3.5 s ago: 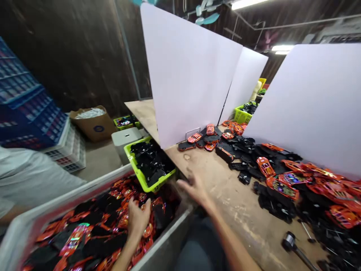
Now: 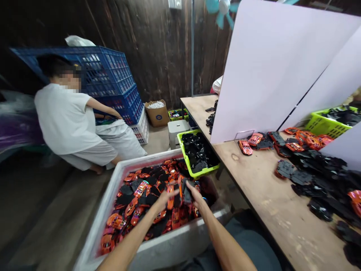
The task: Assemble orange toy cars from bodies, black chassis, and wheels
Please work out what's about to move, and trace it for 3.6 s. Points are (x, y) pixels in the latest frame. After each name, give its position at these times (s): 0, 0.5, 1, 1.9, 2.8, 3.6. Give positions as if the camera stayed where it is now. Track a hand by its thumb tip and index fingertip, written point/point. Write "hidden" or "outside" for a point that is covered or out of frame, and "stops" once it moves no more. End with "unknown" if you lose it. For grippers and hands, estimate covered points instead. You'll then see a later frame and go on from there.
bunch of orange toy cars: (253, 142) (253, 142) (253, 142) (258, 150) (257, 174) (175, 187)
left hand: (184, 197)/(180, 189) (197, 182)/(191, 175) unknown

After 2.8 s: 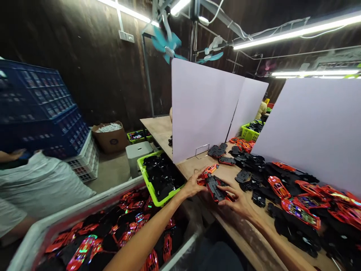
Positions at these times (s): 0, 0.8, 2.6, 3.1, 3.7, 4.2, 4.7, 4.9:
bunch of orange toy cars: (213, 184) (132, 230) hidden hidden hidden hidden hidden hidden
bunch of orange toy cars: (221, 154) (221, 154) (169, 235) (157, 256) hidden hidden hidden hidden
left hand: (210, 193)/(210, 165) (123, 209)/(119, 205) unknown
right hand: (219, 202)/(217, 187) (141, 242)/(135, 228) (174, 241)/(172, 230) (158, 249)/(163, 243) (227, 269)/(220, 258) (246, 191)/(245, 181) (292, 230)/(288, 216) (289, 220)/(287, 209)

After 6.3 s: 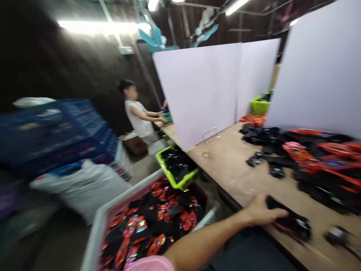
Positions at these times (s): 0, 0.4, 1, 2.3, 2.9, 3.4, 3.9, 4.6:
black car chassis: (289, 219) (290, 211) (279, 210) (270, 205) (265, 209) (263, 205) (297, 220) (308, 228)
orange car body: hidden hidden hidden (289, 193) (268, 202) (265, 199) (296, 226) (304, 232)
left hand: (289, 217)/(275, 203) (281, 197)/(279, 198) (281, 202)/(271, 198) (260, 183)/(266, 197) (268, 192)/(262, 198) (269, 195)/(260, 197) (293, 225)/(292, 224) (302, 236)/(298, 228)

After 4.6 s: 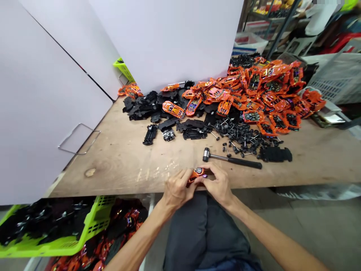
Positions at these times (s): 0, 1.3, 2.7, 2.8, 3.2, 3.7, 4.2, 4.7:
small black-handled hammer: (230, 160) (230, 160) (207, 175) (213, 171) (222, 167) (230, 167) stops
black car chassis: (197, 172) (190, 173) (181, 200) (182, 201) (188, 204) (180, 187) (181, 186) (97, 152)
orange car body: (197, 177) (191, 178) (178, 210) (178, 211) (198, 206) (181, 181) (181, 181) (95, 151)
left hand: (198, 180)/(195, 175) (192, 195)/(190, 179) (183, 201)/(194, 191) (182, 200)/(194, 190) (192, 200)/(198, 198) (187, 191)/(185, 175) (188, 187)/(189, 177) (95, 144)/(103, 154)
right hand: (196, 176)/(199, 170) (190, 179)/(186, 175) (202, 174)/(189, 170) (203, 175)/(190, 172) (211, 166)/(207, 160) (194, 183)/(190, 175) (195, 181)/(190, 175) (177, 121)/(179, 115)

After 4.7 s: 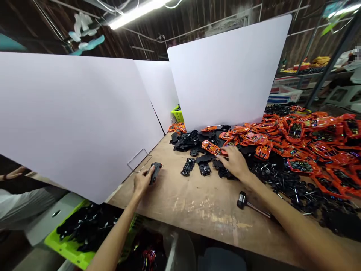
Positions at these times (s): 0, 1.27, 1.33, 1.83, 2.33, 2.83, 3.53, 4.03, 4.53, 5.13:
black car chassis: (188, 166) (206, 207) (209, 215) (220, 212) (214, 222) (212, 222) (208, 225) (221, 211) (227, 219) (230, 214)
orange car body: (212, 148) (221, 197) (221, 197) (221, 197) (217, 191) (205, 211) (201, 211) (218, 214) (226, 219) (234, 218)
left hand: (156, 167)/(156, 175) (203, 203)/(203, 198) (209, 209)/(208, 205) (213, 201)/(218, 205) (210, 213)/(207, 212) (193, 195)/(209, 207) (205, 205)/(201, 210) (218, 222)/(214, 214) (231, 233)/(229, 223) (234, 229)/(230, 216)
right hand: (218, 158)/(220, 153) (259, 182)/(256, 182) (259, 181)/(257, 183) (224, 217)/(223, 203) (218, 212)/(214, 187) (214, 222)/(210, 202) (210, 228)/(207, 207) (229, 215)/(226, 211) (231, 221)/(230, 218) (236, 223)/(237, 211)

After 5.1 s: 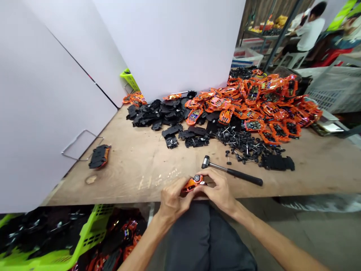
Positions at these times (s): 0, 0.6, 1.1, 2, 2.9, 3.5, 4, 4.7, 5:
small black-handled hammer: (231, 172) (231, 172) (231, 172) (219, 181) (223, 181) (227, 170) stops
black car chassis: (193, 179) (183, 180) (187, 178) (190, 209) (189, 204) (178, 192) (190, 188) (187, 193) (162, 173)
orange car body: (192, 184) (182, 184) (186, 183) (182, 224) (181, 215) (179, 185) (189, 184) (188, 188) (167, 162)
left hand: (196, 190)/(194, 180) (186, 181)/(185, 181) (185, 183)/(189, 182) (192, 210)/(200, 202) (190, 207)/(199, 200) (188, 192)/(183, 179) (194, 190)/(191, 181) (187, 190)/(180, 180) (163, 172)/(160, 166)
right hand: (197, 186)/(199, 175) (196, 181)/(189, 179) (196, 183)/(194, 178) (214, 184)/(198, 178) (218, 182)/(203, 176) (196, 195)/(199, 183) (198, 186)/(197, 179) (195, 187)/(187, 181) (186, 174)/(188, 160)

